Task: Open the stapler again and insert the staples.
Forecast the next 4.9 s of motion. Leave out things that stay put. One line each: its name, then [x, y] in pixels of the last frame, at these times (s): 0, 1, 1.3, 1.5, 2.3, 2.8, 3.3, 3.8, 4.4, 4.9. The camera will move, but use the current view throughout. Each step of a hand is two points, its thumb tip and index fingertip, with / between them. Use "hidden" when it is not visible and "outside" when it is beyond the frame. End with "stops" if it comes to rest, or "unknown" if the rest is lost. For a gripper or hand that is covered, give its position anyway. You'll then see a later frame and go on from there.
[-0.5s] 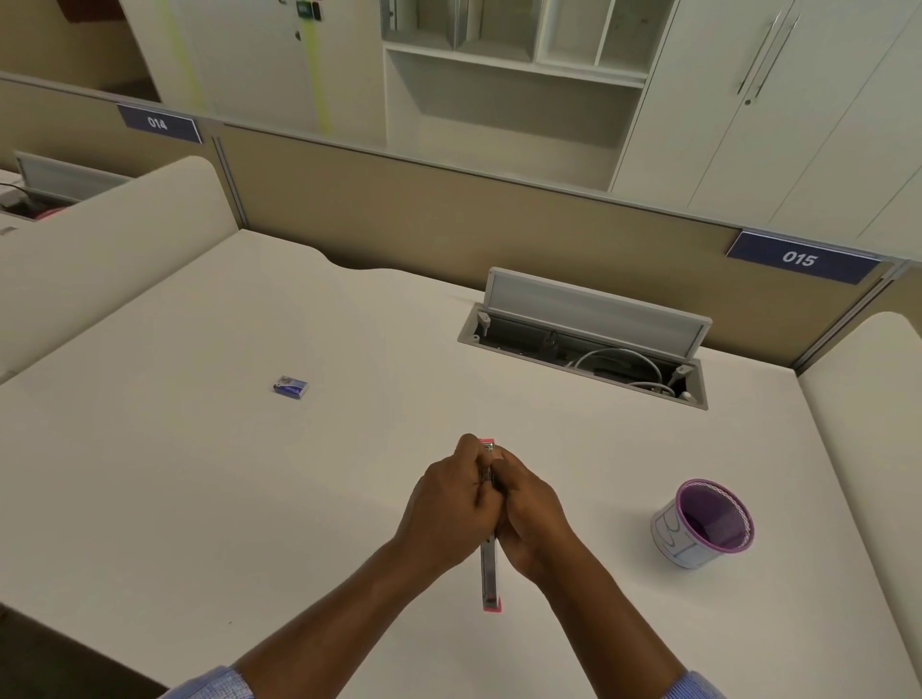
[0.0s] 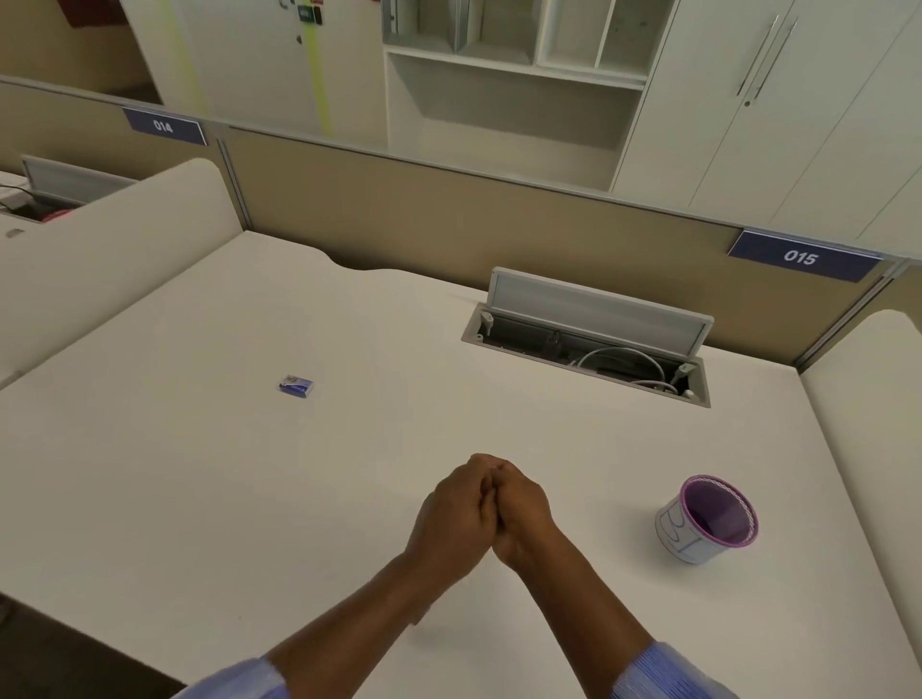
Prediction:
small metal stapler with pink tips: [483, 514] [459, 493] [457, 496] [454, 502] [433, 522] [436, 517] [429, 517] [439, 507] stops
left hand: [489, 487]/[498, 486] [463, 443]/[464, 459] [456, 440]/[473, 419] [452, 442]/[469, 429] [442, 453]/[440, 453] [427, 462]/[440, 461] [426, 470]/[434, 469] [388, 458]/[411, 444] [412, 429]/[428, 439] [422, 426]/[430, 441]
right hand: [478, 486]/[464, 470] [479, 429]/[441, 435] [474, 434]/[445, 440] [470, 439]/[443, 442] [444, 445]/[422, 455] [439, 450]/[416, 462] [423, 448]/[417, 464] [446, 434]/[418, 454] [445, 437]/[411, 456] [445, 432]/[411, 446]

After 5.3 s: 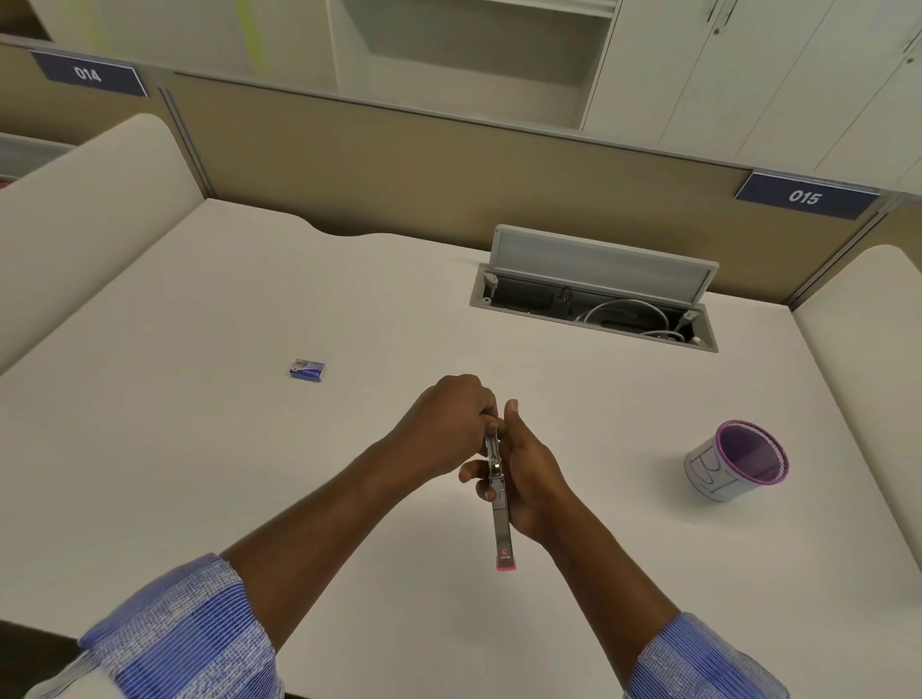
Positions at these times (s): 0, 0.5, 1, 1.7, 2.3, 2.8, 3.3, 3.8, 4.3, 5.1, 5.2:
small metal stapler with pink tips: [498, 484] [496, 483] [496, 484] [494, 483] [495, 482] [495, 485] [503, 494] [500, 490] [492, 487] [483, 437] [485, 435]
left hand: [487, 409]/[489, 425] [483, 403]/[484, 412] [484, 406]/[484, 418] [483, 405]/[484, 417] [486, 406]/[486, 419] [478, 418]/[488, 424] [455, 462]/[484, 453] [483, 468]/[491, 414] [463, 434]/[463, 394] [500, 452]/[496, 416] [499, 452]/[495, 428]

